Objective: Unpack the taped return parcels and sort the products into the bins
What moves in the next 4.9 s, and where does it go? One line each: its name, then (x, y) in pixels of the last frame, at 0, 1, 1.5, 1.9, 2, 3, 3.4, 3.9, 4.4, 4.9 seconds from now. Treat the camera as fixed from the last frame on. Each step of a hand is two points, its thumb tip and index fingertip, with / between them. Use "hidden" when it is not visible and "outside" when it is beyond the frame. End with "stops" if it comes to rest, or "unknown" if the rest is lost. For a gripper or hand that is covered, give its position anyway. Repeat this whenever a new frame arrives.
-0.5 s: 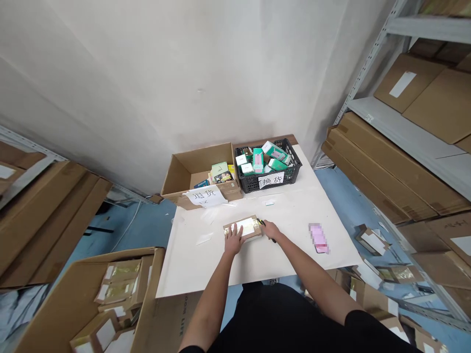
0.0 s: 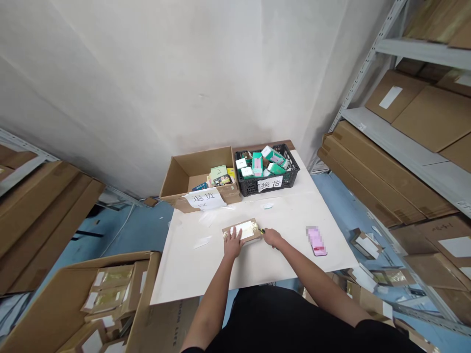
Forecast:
taped cardboard parcel with white label: (243, 232) (256, 237) (244, 232) (246, 231) (246, 231) (247, 232) (246, 234) (249, 235) stops
black and yellow utility knife: (265, 234) (271, 231) (259, 214) (264, 226) (265, 226) (276, 233) stops
left hand: (243, 241)/(241, 230) (247, 245)/(257, 230) (244, 242)/(242, 232) (247, 239)/(245, 228) (246, 239)/(245, 228) (241, 233)/(236, 223) (242, 234)/(235, 232) (238, 236)/(240, 244) (239, 236)/(239, 241) (251, 243)/(253, 241)
right hand: (261, 236)/(264, 237) (267, 237)/(274, 234) (257, 217)/(263, 216) (264, 226)/(265, 229) (263, 225)/(265, 228) (286, 232)/(289, 228) (251, 229)/(260, 219) (250, 229)/(258, 215) (257, 229)/(256, 217) (259, 230)/(257, 228)

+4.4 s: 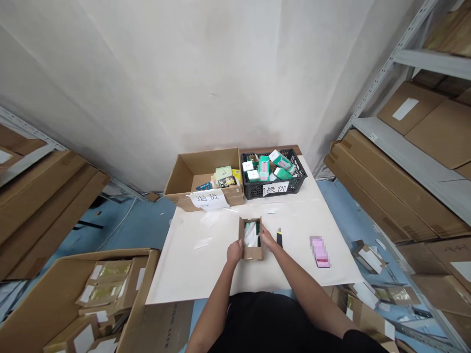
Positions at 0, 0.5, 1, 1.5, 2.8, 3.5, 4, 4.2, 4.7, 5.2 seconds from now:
taped cardboard parcel with white label: (252, 239) (254, 238) (255, 246) (252, 245) (252, 249) (220, 248) (213, 247) stops
green and white product box: (256, 228) (256, 228) (252, 227) (251, 226) (251, 223) (260, 232) (255, 242) (254, 240) (253, 238) (252, 236)
left hand: (241, 240)/(241, 244) (253, 247)/(255, 246) (255, 261)/(254, 254) (258, 261)/(254, 259) (255, 259)/(254, 258) (222, 259)/(220, 261) (246, 242)/(252, 229) (253, 243)/(260, 232) (252, 244)/(254, 229) (249, 228)/(250, 225)
right hand: (260, 234)/(260, 221) (262, 235)/(260, 232) (255, 237)/(250, 228) (254, 233)/(252, 227) (249, 221)/(245, 213) (259, 235)/(259, 219) (265, 238)/(258, 222) (265, 241)/(259, 227) (255, 244)/(253, 228) (255, 237)/(259, 223)

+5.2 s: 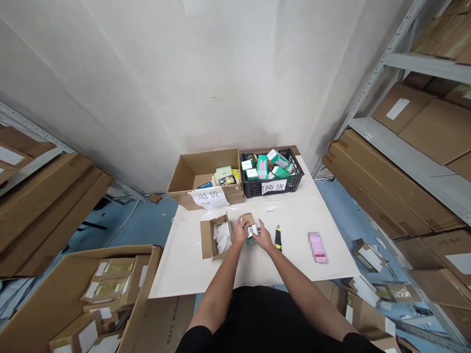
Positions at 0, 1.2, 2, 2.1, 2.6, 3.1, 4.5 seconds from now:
white bottle with silver lid: hidden (254, 201) (247, 203) (250, 200) (249, 198) (252, 200) (248, 218)
left hand: (248, 225)/(249, 222) (254, 236)/(251, 215) (247, 203)/(232, 179) (248, 202)/(232, 177) (255, 195)/(233, 171) (254, 193)/(234, 173) (245, 210)/(248, 205)
right hand: (254, 234)/(258, 220) (252, 198)/(254, 186) (252, 215)/(251, 186) (248, 214)/(254, 186) (248, 213)/(262, 184) (249, 215)/(261, 184) (255, 225)/(255, 220)

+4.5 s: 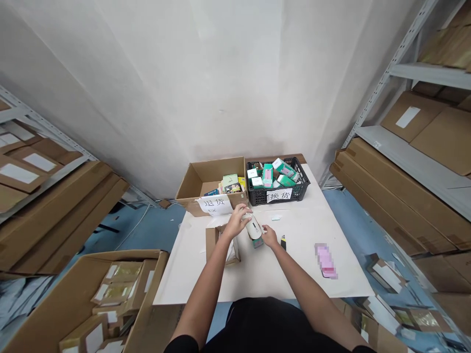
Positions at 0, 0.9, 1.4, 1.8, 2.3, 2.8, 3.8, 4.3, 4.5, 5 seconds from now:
green and white product box: (257, 239) (254, 236) (254, 237) (254, 238) (254, 234) (265, 197) (291, 174) stops
left hand: (250, 218)/(253, 213) (245, 234)/(245, 227) (249, 244)/(253, 235) (251, 240)/(254, 234) (253, 239)/(250, 229) (262, 201)/(258, 192) (272, 183)/(270, 176) (252, 202)/(250, 190) (230, 218)/(226, 205) (227, 265)/(227, 254)
right hand: (260, 233)/(260, 229) (261, 233)/(260, 234) (261, 240)/(260, 232) (259, 238)/(256, 234) (258, 238)/(258, 232) (269, 199)/(270, 193) (287, 188)/(286, 179) (262, 198)/(261, 186) (241, 211)/(239, 198) (228, 255)/(223, 248)

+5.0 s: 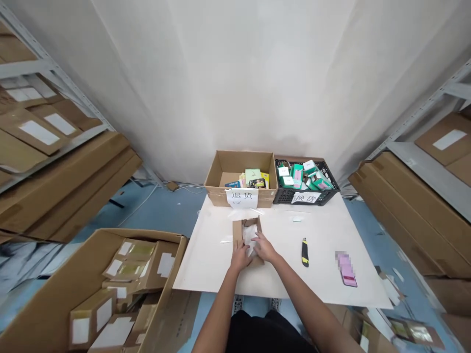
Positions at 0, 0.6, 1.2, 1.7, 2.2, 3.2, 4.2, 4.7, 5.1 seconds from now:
taped cardboard parcel with white label: (247, 240) (264, 225) (452, 325) outside hidden hidden hidden hidden hidden
taped cardboard parcel with white label: (112, 334) (112, 334) (112, 334) (112, 334) (112, 334) (112, 334) (112, 334) (112, 334) (104, 347)
left hand: (252, 258)/(250, 247) (256, 244)/(260, 245) (423, 337)/(429, 341) outside outside (243, 291)/(247, 274) (88, 332)/(85, 316) outside (117, 345)/(100, 347)
right hand: (255, 248)/(250, 241) (270, 246)/(268, 244) outside outside outside (268, 287)/(264, 270) (105, 284)/(97, 275) (87, 310)/(77, 306) (103, 332)/(94, 326)

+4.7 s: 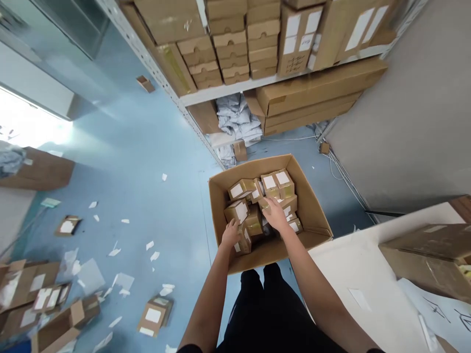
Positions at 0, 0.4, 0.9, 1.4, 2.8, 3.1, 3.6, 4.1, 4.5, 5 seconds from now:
taped cardboard parcel with white label: (237, 212) (235, 209) (241, 208) (245, 207) (419, 350) outside outside outside outside outside
left hand: (238, 234)/(239, 220) (240, 219)/(235, 206) (239, 204)/(237, 206) (244, 211)/(241, 205) outside outside outside outside/(418, 346) outside/(417, 349) outside/(415, 347)
right hand: (264, 209)/(262, 197) (247, 212)/(246, 202) (245, 215)/(245, 206) (246, 210)/(247, 204) outside outside outside outside outside outside

